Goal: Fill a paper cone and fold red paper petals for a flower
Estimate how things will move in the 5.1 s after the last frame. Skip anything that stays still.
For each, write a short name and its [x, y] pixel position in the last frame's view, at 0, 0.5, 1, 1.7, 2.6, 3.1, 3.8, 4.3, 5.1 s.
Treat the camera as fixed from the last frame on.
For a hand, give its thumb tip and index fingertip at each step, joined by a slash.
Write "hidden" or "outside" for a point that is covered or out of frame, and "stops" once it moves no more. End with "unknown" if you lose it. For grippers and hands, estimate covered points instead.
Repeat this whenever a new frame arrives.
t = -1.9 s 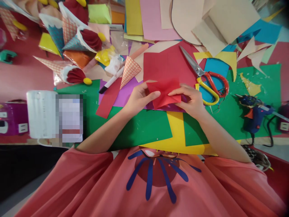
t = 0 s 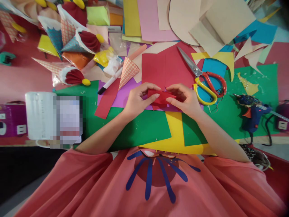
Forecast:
small red paper square: [161, 97] [162, 98] [162, 97] [161, 100] [167, 97] [164, 96] [163, 98] [163, 101] [162, 104]
left hand: [159, 94]/[159, 91] [159, 94]/[159, 91] [159, 92]/[159, 91] [160, 96]/[156, 85] [167, 102]/[161, 103] [160, 93]/[155, 100] [162, 93]/[155, 100] [163, 96]/[155, 103] [162, 96]/[152, 104]
right hand: [164, 100]/[166, 91] [167, 96]/[167, 93] [167, 95]/[167, 93] [166, 99]/[166, 96] [171, 93]/[175, 97] [166, 98]/[172, 99] [164, 102]/[171, 101] [168, 93]/[171, 97] [167, 95]/[173, 100]

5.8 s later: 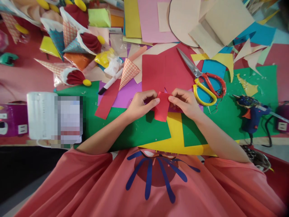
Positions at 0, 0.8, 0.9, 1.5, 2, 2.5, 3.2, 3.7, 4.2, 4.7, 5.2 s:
small red paper square: [162, 107] [161, 109] [161, 107] [163, 98] [165, 95] [165, 94] [167, 92] [169, 90] [167, 92] [166, 93] [166, 94]
left hand: [162, 99]/[153, 105] [159, 95]/[153, 101] [160, 94]/[154, 101] [163, 94]/[153, 101] [162, 95]/[154, 102] [162, 93]/[155, 101] [162, 94]/[155, 102] [164, 96]/[154, 103] [160, 96]/[157, 93] [159, 98]/[164, 92] [161, 101]/[164, 81]
right hand: [166, 97]/[173, 103] [164, 100]/[171, 105] [165, 98]/[171, 103] [165, 98]/[172, 103] [166, 95]/[172, 102] [167, 94]/[173, 100] [168, 93]/[174, 100] [171, 90]/[176, 98] [169, 92]/[175, 99] stops

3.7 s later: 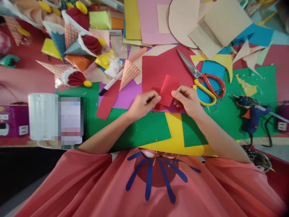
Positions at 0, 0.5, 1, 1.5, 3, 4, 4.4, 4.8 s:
small red paper square: [168, 91] [167, 92] [166, 93] [166, 95] [166, 96] [163, 97] [165, 98] [166, 103]
left hand: [164, 96]/[154, 104] [160, 96]/[157, 94] [159, 98]/[164, 92] [161, 102]/[164, 82] [166, 109]/[169, 88] [159, 97]/[156, 95] [162, 101]/[161, 97] [165, 110]/[164, 91]
right hand: [171, 91]/[176, 98] [169, 93]/[175, 99] [168, 94]/[173, 100] [168, 94]/[172, 101] [167, 95]/[173, 101] [165, 97]/[170, 103] [165, 100]/[171, 103] [164, 107]/[171, 110]

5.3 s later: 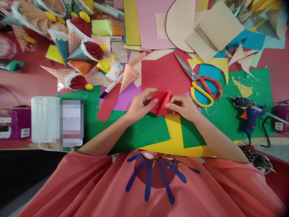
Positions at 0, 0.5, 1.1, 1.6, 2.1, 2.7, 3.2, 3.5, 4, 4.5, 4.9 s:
small red paper square: [161, 103] [160, 92] [160, 93] [161, 93] [164, 93] [164, 95] [163, 95] [161, 95] [160, 100] stops
left hand: [159, 100]/[158, 91] [154, 92]/[150, 87] [154, 91]/[149, 86] [153, 92]/[151, 86] [156, 102]/[156, 88] [159, 104]/[158, 99] [158, 100]/[156, 101] [159, 101]/[155, 85] [157, 99]/[158, 93] [158, 100]/[161, 95] [157, 100]/[161, 95]
right hand: [163, 106]/[169, 109] [168, 95]/[173, 100] [169, 94]/[172, 93] [173, 98]/[163, 94] [169, 101]/[167, 94] [167, 103]/[165, 98] [168, 99]/[169, 99] [166, 100]/[169, 99] [163, 102]/[164, 93] [164, 100]/[165, 98] [163, 100]/[165, 100]

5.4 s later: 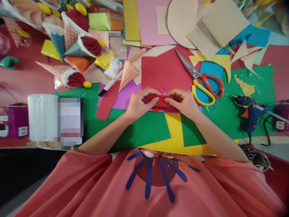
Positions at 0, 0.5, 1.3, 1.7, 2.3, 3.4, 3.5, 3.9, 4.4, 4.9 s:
left hand: [159, 97]/[160, 96] [158, 96]/[158, 93] [163, 104]/[164, 99] [162, 100]/[159, 91] [157, 96]/[157, 91] [162, 96]/[152, 104] [161, 95]/[154, 104] [161, 93]/[154, 103] [166, 99]/[154, 104] [162, 96]/[156, 102]
right hand: [163, 100]/[165, 99] [164, 98]/[166, 100] [163, 103]/[165, 105] [167, 97]/[169, 100] [165, 101]/[168, 104] [166, 99]/[170, 105] [166, 100]/[169, 106] [164, 102]/[169, 107] [167, 97]/[170, 102] [168, 95]/[171, 101]

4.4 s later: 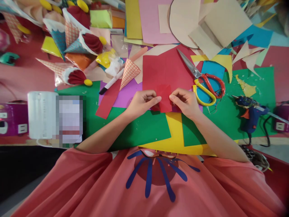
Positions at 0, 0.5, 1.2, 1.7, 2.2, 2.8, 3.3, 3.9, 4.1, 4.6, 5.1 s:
small red paper square: [164, 99] [165, 96] [166, 95] [166, 94] [167, 92] [167, 92] [166, 93] [166, 94] [162, 90] [162, 89] [167, 93]
left hand: [167, 98]/[155, 103] [163, 95]/[157, 101] [166, 97]/[156, 104] [167, 99]/[156, 107] [166, 100]/[156, 107] [163, 99]/[162, 100] [162, 100]/[164, 88] [165, 103]/[165, 82] [161, 98]/[158, 74] [159, 101]/[161, 74] [161, 100]/[162, 78]
right hand: [168, 96]/[171, 101] [169, 94]/[172, 100] [170, 93]/[172, 99] [171, 92]/[172, 98] [173, 90]/[175, 96] [172, 90]/[174, 97] [170, 92]/[172, 98] [170, 92]/[171, 97] [175, 87]/[168, 92] [171, 91]/[167, 94] [167, 95]/[174, 99]

